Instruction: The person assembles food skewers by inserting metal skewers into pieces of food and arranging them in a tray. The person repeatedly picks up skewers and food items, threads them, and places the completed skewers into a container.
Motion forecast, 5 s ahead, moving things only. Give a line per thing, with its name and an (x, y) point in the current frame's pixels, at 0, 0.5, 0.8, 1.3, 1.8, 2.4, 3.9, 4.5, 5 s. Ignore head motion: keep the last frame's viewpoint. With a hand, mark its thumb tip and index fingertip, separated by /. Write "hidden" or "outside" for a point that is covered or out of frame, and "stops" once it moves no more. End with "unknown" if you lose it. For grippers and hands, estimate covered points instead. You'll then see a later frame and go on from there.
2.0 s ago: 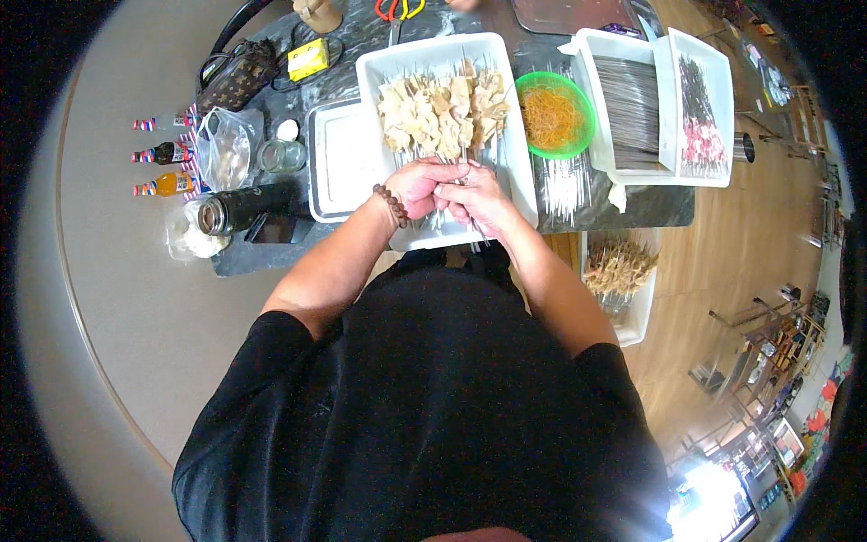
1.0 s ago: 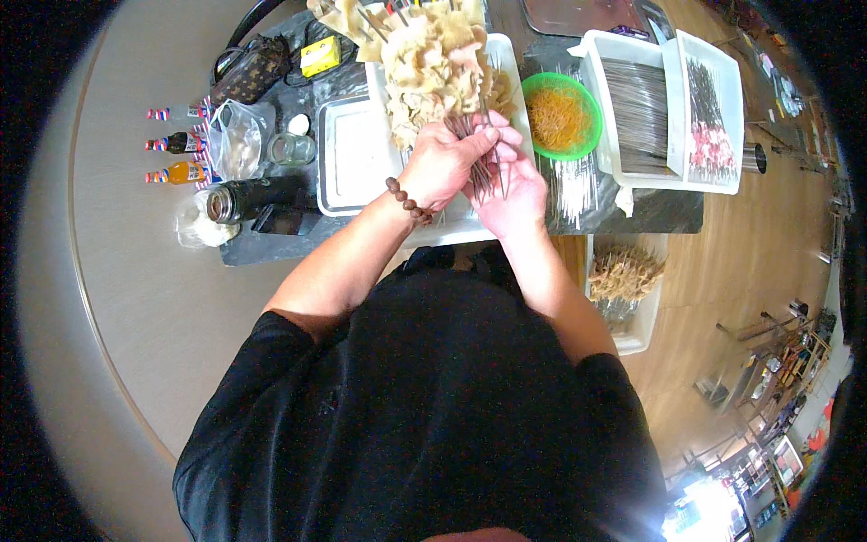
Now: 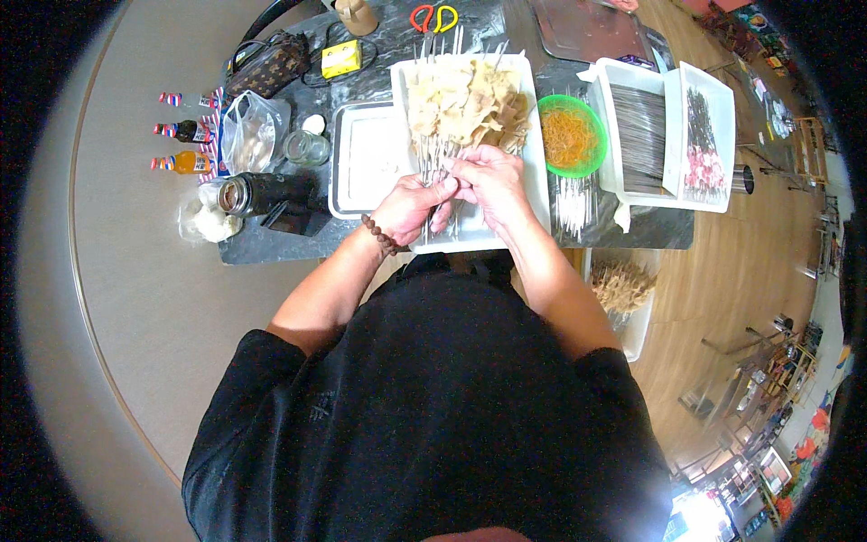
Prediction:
bunch of pale food skewers: (451, 115) (450, 112) (454, 113) (435, 107) (462, 112) (452, 117) (478, 130) (520, 137) (485, 136)
left hand: (454, 175)/(457, 189) (446, 181)/(458, 181) (446, 179)/(456, 183) (447, 172)/(457, 184) (448, 175)/(459, 191) (443, 176)/(454, 192) (433, 168)/(466, 202) (443, 168)/(435, 178) (480, 189)/(492, 205)
right hand: (452, 161)/(451, 161) (464, 165)/(457, 162) (459, 168)/(456, 161) (466, 162)/(462, 160) (456, 162)/(457, 158) (450, 161)/(451, 163) (450, 158)/(446, 166) (478, 165)/(480, 152) (464, 169)/(456, 166)

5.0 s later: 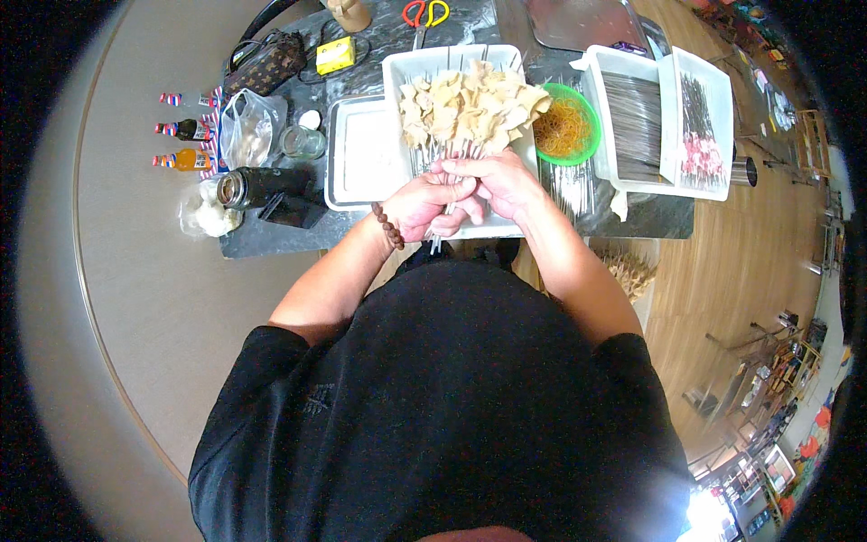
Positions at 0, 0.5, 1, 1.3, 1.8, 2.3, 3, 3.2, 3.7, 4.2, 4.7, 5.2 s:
bunch of pale food skewers: (471, 125) (448, 105) (449, 100) (425, 92) (433, 92) (422, 87) (456, 97) (456, 93) (448, 107) (459, 123) (394, 71) (406, 120)
left hand: (467, 177)/(481, 193) (456, 161)/(463, 170) (446, 152)/(458, 166) (434, 149)/(450, 158) (421, 149)/(428, 164) (414, 139)/(427, 154) (429, 142)/(444, 159) (432, 148)/(444, 165) (432, 167)/(437, 178) (429, 182)/(428, 189) (422, 129)/(437, 136) (443, 198)/(451, 163)
right hand: (452, 158)/(445, 155) (465, 151)/(460, 149) (461, 141)/(458, 140) (456, 134)/(454, 137) (429, 134)/(428, 129) (434, 125)/(431, 131) (449, 129)/(452, 136) (448, 130)/(449, 132) (430, 141)/(434, 137) (401, 159)/(393, 160) (410, 170)/(408, 188) (454, 199)/(464, 211)

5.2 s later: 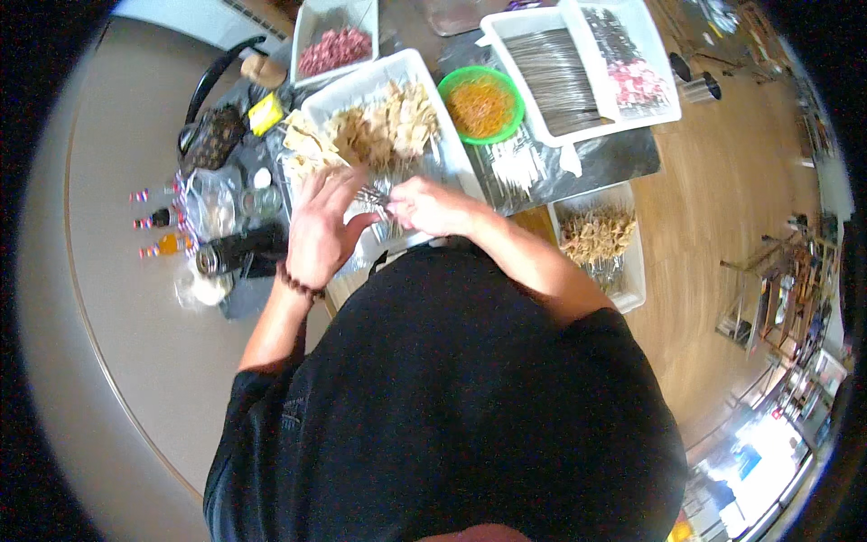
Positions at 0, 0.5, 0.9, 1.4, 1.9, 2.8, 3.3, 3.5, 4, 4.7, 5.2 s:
bunch of pale food skewers: (320, 160) (306, 255) (256, 279) (278, 256) (255, 286) (275, 271) (354, 151) (405, 128) (418, 140) (409, 142) (404, 149)
orange rubber band: hidden hidden hidden hidden hidden (481, 107) (504, 84) (511, 78) (523, 86) (529, 78) (496, 87)
left hand: (374, 216)/(368, 183) (380, 238)/(383, 230) (318, 238)/(317, 242) (333, 232)/(327, 238) (308, 226)/(306, 235) (349, 204)/(344, 211) (434, 97)/(424, 98) (482, 69)/(475, 56) (493, 72)/(478, 74) (468, 86)/(454, 89) (467, 89)/(450, 91)
right hand: (389, 213)/(404, 221) (391, 229)/(404, 236) (483, 115)/(491, 115) (478, 106)/(480, 108) (485, 98)/(487, 101) (485, 89)/(482, 91) (523, 69)/(505, 77) (538, 66)/(528, 75) (542, 63)/(540, 79) (540, 62)/(532, 72) (495, 79)/(491, 87)

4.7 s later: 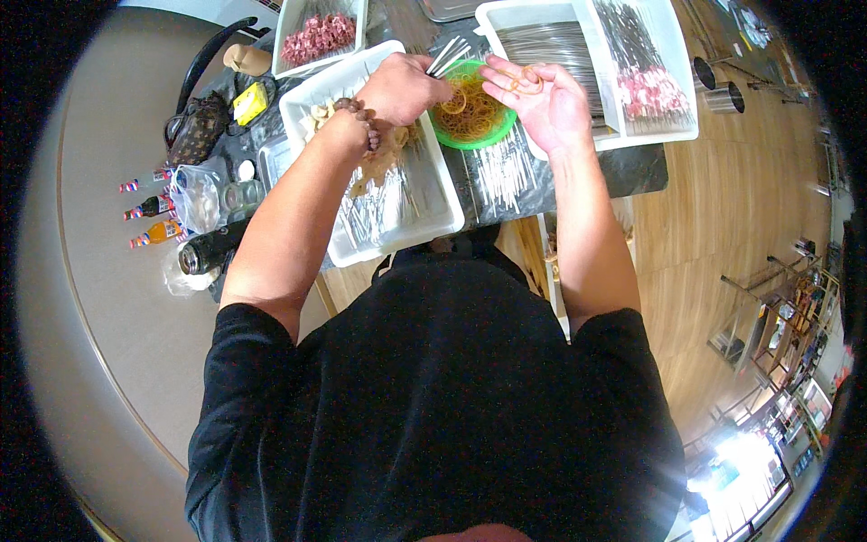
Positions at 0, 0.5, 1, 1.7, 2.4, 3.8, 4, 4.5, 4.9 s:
bunch of pale food skewers: (382, 149) (380, 153) (369, 158) (343, 188) (291, 207) (303, 197) (301, 215) (293, 211) (374, 223)
orange rubber band: (524, 83) (489, 88) (485, 88) (491, 102) (454, 159) hidden hidden hidden hidden
left hand: (451, 88)/(437, 90) (452, 89)/(436, 89) (443, 91)/(426, 91) (420, 127)/(402, 128) (387, 170)/(387, 164) (417, 187)/(412, 187) (404, 215)/(403, 214) (399, 234)/(397, 228) (447, 290)/(447, 286)
right hand: (539, 65)/(528, 77) (488, 78)/(484, 87) (481, 82)/(480, 88) (491, 98)/(493, 97) (422, 149)/(425, 138) (441, 204)/(438, 206) (443, 193)/(444, 198) (398, 246)/(403, 252) (493, 261)/(488, 253)

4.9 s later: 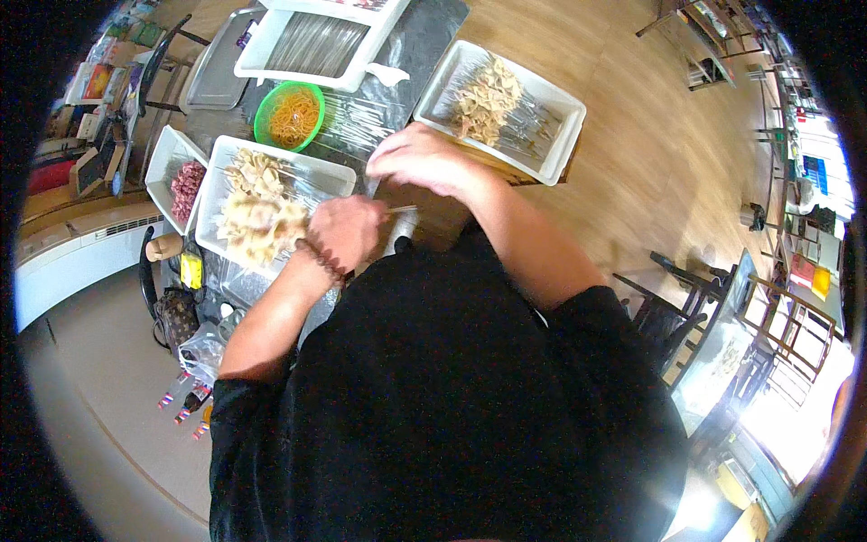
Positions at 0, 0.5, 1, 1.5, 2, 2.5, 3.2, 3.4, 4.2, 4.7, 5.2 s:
bunch of pale food skewers: (278, 225) (494, 95) (483, 124) (503, 115) hidden hidden hidden hidden hidden hidden hidden
bunch of pale food skewers: hidden hidden hidden hidden (281, 174) (294, 170) (274, 163) (261, 161) (259, 198) (244, 201) (201, 232)
left hand: (378, 218)/(380, 218) (540, 176)/(533, 170) (418, 136)/(412, 126) (305, 225)/(297, 222) (279, 299)/(278, 295) (277, 311)/(276, 307) (295, 290)/(292, 288) (293, 297)/(291, 295) (289, 226)/(298, 225) (290, 194)/(306, 184) (246, 212)/(250, 199)
right hand: (380, 163)/(377, 165) (527, 119)/(514, 118) (511, 150)/(515, 141) (522, 152)/(525, 144) (297, 201)/(311, 171) (310, 191)/(323, 178) (295, 180)/(306, 170) (286, 186)/(302, 178) (290, 188)/(296, 192) (298, 216)/(297, 222) (289, 186)/(289, 222)

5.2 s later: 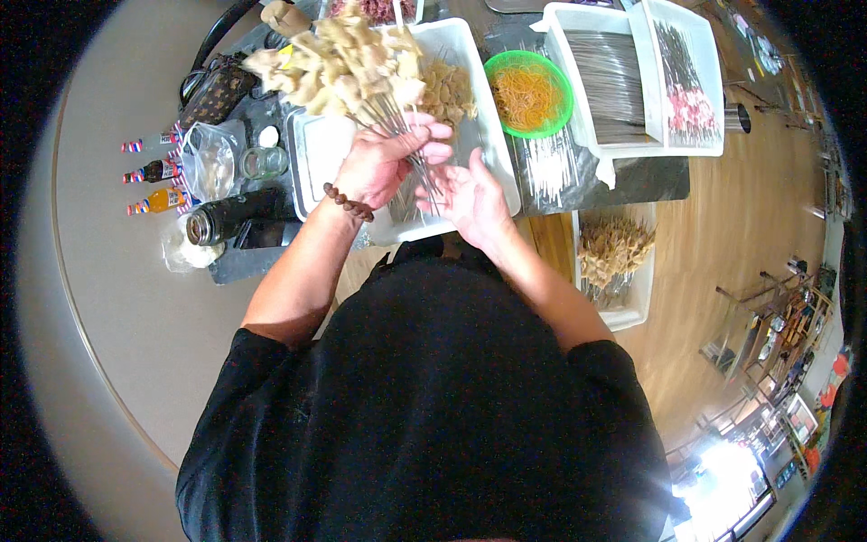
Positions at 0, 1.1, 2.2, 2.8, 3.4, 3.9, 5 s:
bunch of pale food skewers: (359, 81) (351, 102) (333, 100) (337, 102) (352, 92) (366, 95) (386, 106)
left hand: (422, 128)/(434, 119) (378, 155)/(393, 152) (368, 155)/(378, 157) (365, 163)/(377, 160) (373, 160)/(385, 166) (384, 165)/(395, 172) (377, 169)/(405, 187)
right hand: (469, 150)/(429, 168) (424, 128)/(424, 128) (415, 133)/(411, 131) (397, 141)/(393, 137) (391, 140)/(387, 138) (387, 143)/(382, 143) (385, 156)/(389, 151)

